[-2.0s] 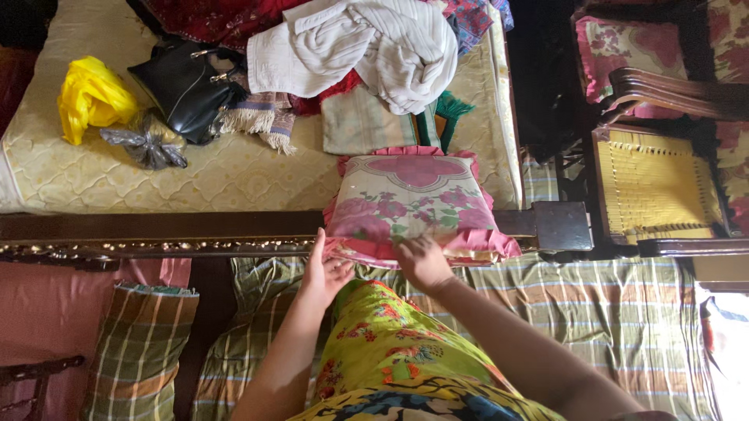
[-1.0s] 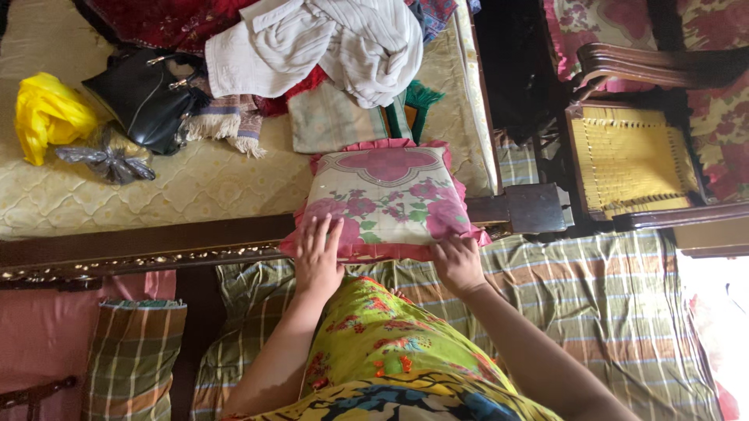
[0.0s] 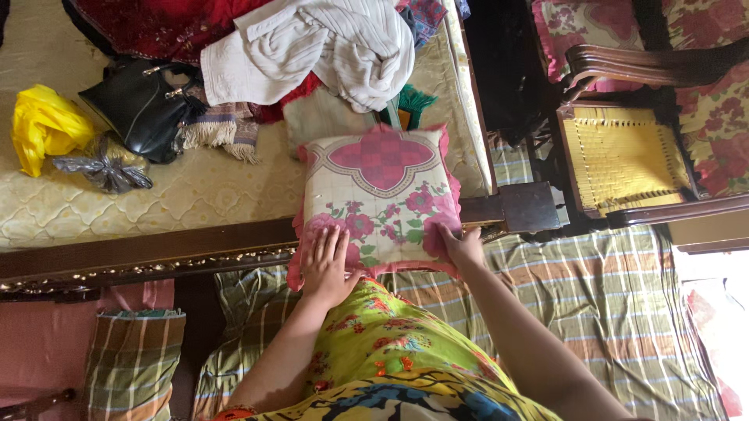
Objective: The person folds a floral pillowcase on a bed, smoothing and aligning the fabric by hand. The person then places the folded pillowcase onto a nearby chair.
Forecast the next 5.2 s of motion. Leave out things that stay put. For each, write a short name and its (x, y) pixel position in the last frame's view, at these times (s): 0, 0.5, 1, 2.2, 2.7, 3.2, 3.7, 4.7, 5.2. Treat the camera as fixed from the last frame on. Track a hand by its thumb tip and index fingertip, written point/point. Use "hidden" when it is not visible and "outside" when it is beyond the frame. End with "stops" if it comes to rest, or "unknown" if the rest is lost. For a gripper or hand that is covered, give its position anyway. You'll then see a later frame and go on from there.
pink floral ruffled cushion: (377, 203) (378, 210) (388, 162) (595, 114) (629, 93) (669, 104) (664, 149) (662, 144) (665, 136)
left hand: (359, 270)/(344, 230) (315, 222)/(307, 237) (317, 150)/(309, 173) (520, 110)/(506, 126) (561, 88)/(548, 99) (619, 99)/(599, 109) (627, 148)/(614, 160) (640, 122)/(629, 97) (617, 124)/(609, 95)
right hand: (441, 226)/(466, 230) (438, 228)/(447, 237) (461, 185)/(463, 189) (681, 151)/(669, 157) (717, 128)/(702, 135) outside/(739, 130) (741, 152)/(729, 160) (688, 139)/(686, 118) (664, 143)/(659, 117)

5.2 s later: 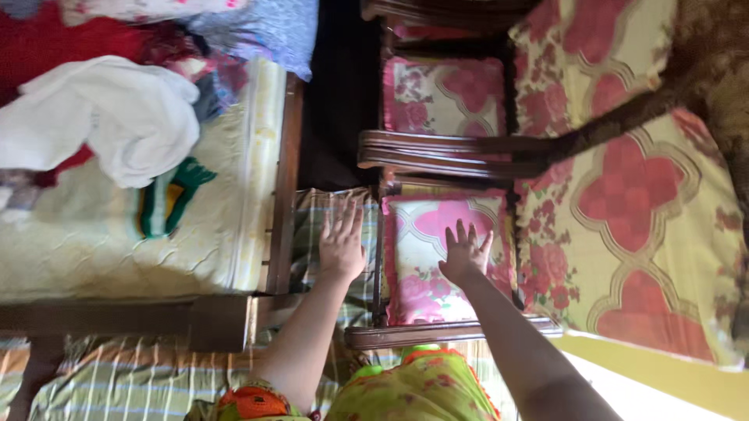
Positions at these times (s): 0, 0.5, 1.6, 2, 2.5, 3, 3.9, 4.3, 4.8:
pink floral ruffled cushion: (447, 257) (437, 221) (440, 204) (355, 221) stops
left hand: (362, 247)/(358, 207) (399, 239)/(406, 206) (409, 227)/(415, 201) (390, 219)/(400, 187) (303, 235)/(301, 190) (129, 323)/(88, 277) outside outside outside
right hand: (442, 268)/(450, 229) (426, 281)/(439, 239) (433, 255)/(437, 228) (422, 233)/(426, 199) (350, 230)/(347, 184) (190, 293)/(152, 242) outside outside outside

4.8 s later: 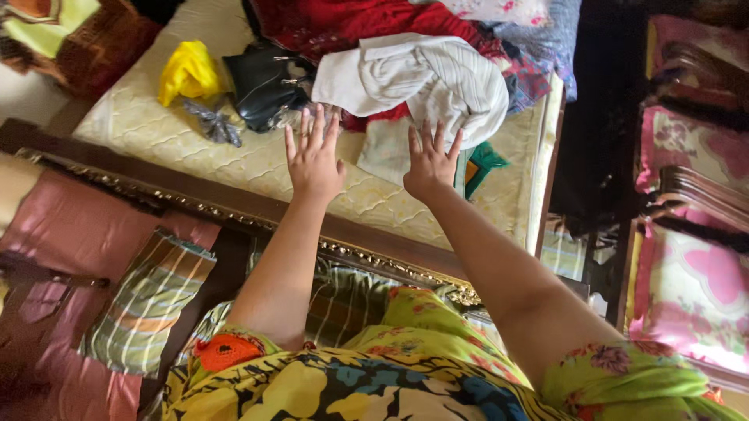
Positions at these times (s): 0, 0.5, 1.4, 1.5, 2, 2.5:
white ribbed cloth: (419, 84) (419, 84) (412, 111) (411, 111) (404, 86) (426, 99)
left hand: (338, 165)/(334, 116) (362, 126)/(372, 83) (398, 136)/(409, 106) (398, 138)/(409, 107) (420, 148)/(422, 92) (441, 83)/(444, 69)
right hand: (416, 173)/(415, 128) (422, 161)/(429, 128) (426, 166)/(440, 159) (431, 161)/(447, 156) (452, 77)/(457, 70) (496, 28)/(531, 12)

